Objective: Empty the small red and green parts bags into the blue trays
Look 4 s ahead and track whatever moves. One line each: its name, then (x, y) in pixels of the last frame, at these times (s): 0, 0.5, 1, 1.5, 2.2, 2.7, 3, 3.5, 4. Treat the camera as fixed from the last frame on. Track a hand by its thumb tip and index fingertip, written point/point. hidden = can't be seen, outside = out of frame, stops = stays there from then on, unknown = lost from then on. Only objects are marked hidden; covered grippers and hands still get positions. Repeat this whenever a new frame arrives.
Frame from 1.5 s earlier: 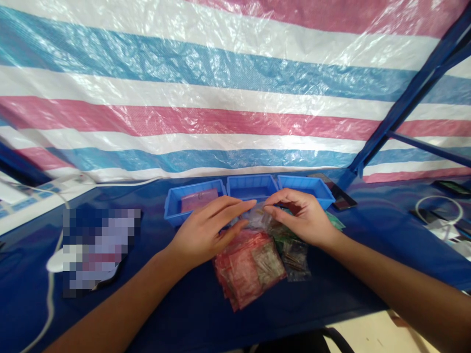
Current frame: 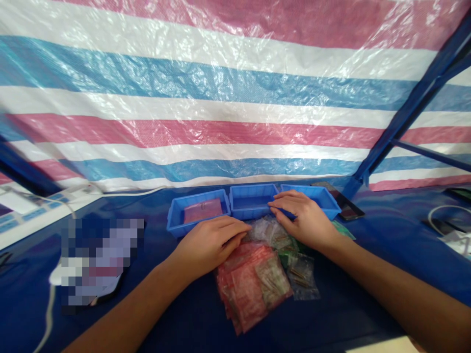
small clear parts bag: hidden hidden (254, 234) (253, 232) (260, 233) (264, 234) (269, 235) (262, 236) (263, 232)
left hand: (242, 236)/(253, 231) (240, 229)/(249, 224) (244, 235)/(254, 229) (249, 240)/(258, 224) (245, 235)/(260, 228) (253, 239)/(264, 224) (261, 251)/(274, 232) (250, 238)/(263, 229) (251, 240)/(264, 223)
right hand: (275, 211)/(266, 208) (275, 218)/(266, 215) (263, 240)/(257, 234) (267, 231)/(266, 224) (270, 231)/(264, 217) (273, 230)/(271, 229) (274, 228)/(273, 218) (271, 229)/(263, 223) (273, 223)/(271, 216)

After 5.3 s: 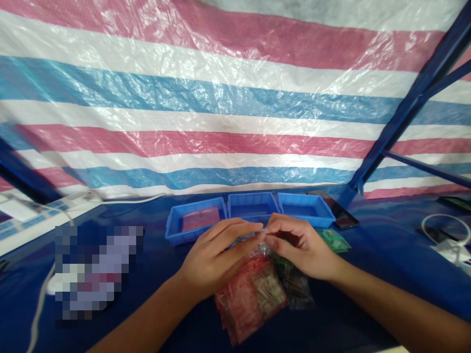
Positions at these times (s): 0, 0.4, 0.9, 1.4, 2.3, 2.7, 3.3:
small clear parts bag: (262, 245) (261, 242) (273, 204) hidden hidden hidden hidden
left hand: (251, 250)/(264, 239) (252, 250)/(259, 227) (252, 247)/(255, 235) (248, 244)/(254, 236) (246, 249)/(256, 220) (246, 252)/(254, 226) (250, 251)/(253, 231)
right hand: (266, 241)/(263, 246) (263, 253)/(258, 242) (281, 211)/(277, 211) (272, 221)/(267, 217) (264, 245)/(259, 238) (261, 252)/(254, 244) (262, 254)/(253, 244)

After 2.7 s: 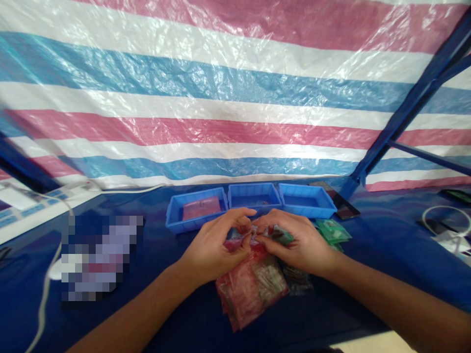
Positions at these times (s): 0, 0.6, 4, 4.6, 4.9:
small clear parts bag: (253, 235) (255, 234) (236, 225) (250, 231) (252, 232)
left hand: (245, 239)/(254, 214) (250, 238)/(253, 218) (243, 228)/(248, 204) (245, 232)/(246, 193) (248, 233)/(246, 192)
right hand: (261, 239)/(254, 231) (262, 241)/(253, 231) (302, 266)/(292, 267) (268, 240)/(252, 238) (267, 241)/(256, 240)

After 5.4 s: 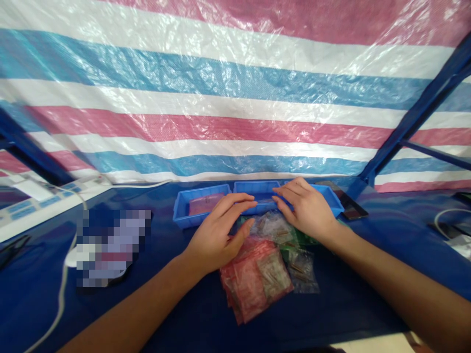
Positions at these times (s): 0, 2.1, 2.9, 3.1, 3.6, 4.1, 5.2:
red bag of metal parts: (273, 273) (268, 228) (269, 205) (268, 204) (260, 208) (261, 207) (255, 209)
left hand: (250, 223)/(259, 206) (250, 261)/(275, 251) (249, 229)/(266, 215) (246, 222)/(260, 208) (249, 216)/(250, 209) (250, 216)/(257, 206) (244, 212)/(246, 209)
right hand: (276, 201)/(272, 194) (270, 224)/(266, 224) (281, 196)/(276, 199) (281, 196)/(282, 199) (274, 214)/(274, 191) (273, 214)/(275, 204) (275, 215)/(263, 209)

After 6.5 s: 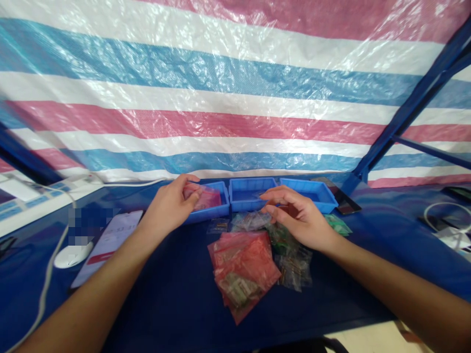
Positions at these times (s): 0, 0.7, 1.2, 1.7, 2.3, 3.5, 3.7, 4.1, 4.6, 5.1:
small clear parts bag: hidden hidden (257, 205) (253, 220) (260, 213) (263, 195) stops
small clear parts bag: hidden hidden hidden hidden hidden hidden hidden (257, 219) (260, 209) (256, 215)
left hand: (202, 191)/(199, 182) (213, 196)/(218, 191) (242, 225)/(249, 192) (240, 220)/(250, 213) (248, 239)/(260, 229) (247, 229)/(257, 229) (247, 225)/(255, 227) (247, 224)/(255, 223) (248, 227)/(257, 221) (245, 220)/(251, 215)
right hand: (268, 210)/(261, 201) (261, 240)/(251, 238) (269, 213)/(261, 205) (262, 231)/(254, 215) (268, 210)/(269, 198) (269, 213)/(261, 212) (264, 230)/(260, 232) (265, 228)/(258, 229) (271, 210)/(261, 208) (271, 217)/(257, 212)

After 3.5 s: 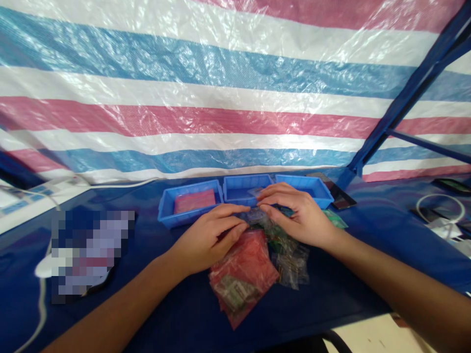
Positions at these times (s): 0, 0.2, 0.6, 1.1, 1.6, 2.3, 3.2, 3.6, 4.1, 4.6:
small clear parts bag: hidden hidden (252, 218) (254, 208) (251, 214) (249, 220) (252, 224) (255, 226) (252, 221) (246, 218)
left hand: (242, 229)/(252, 228) (241, 225)/(250, 226) (241, 224)/(250, 222) (242, 227)/(252, 220) (240, 220)/(246, 214) (240, 220)/(243, 207) (247, 229)/(252, 218) (249, 229)/(250, 214) (243, 232)/(257, 219) (241, 216)/(242, 212)
right hand: (264, 212)/(256, 211) (259, 229)/(255, 231) (260, 227)/(253, 228) (265, 209)/(255, 207) (266, 216)/(251, 212) (259, 223)/(253, 216) (258, 224)/(258, 222) (262, 220)/(248, 221) (259, 220)/(253, 204) (263, 218)/(258, 216)

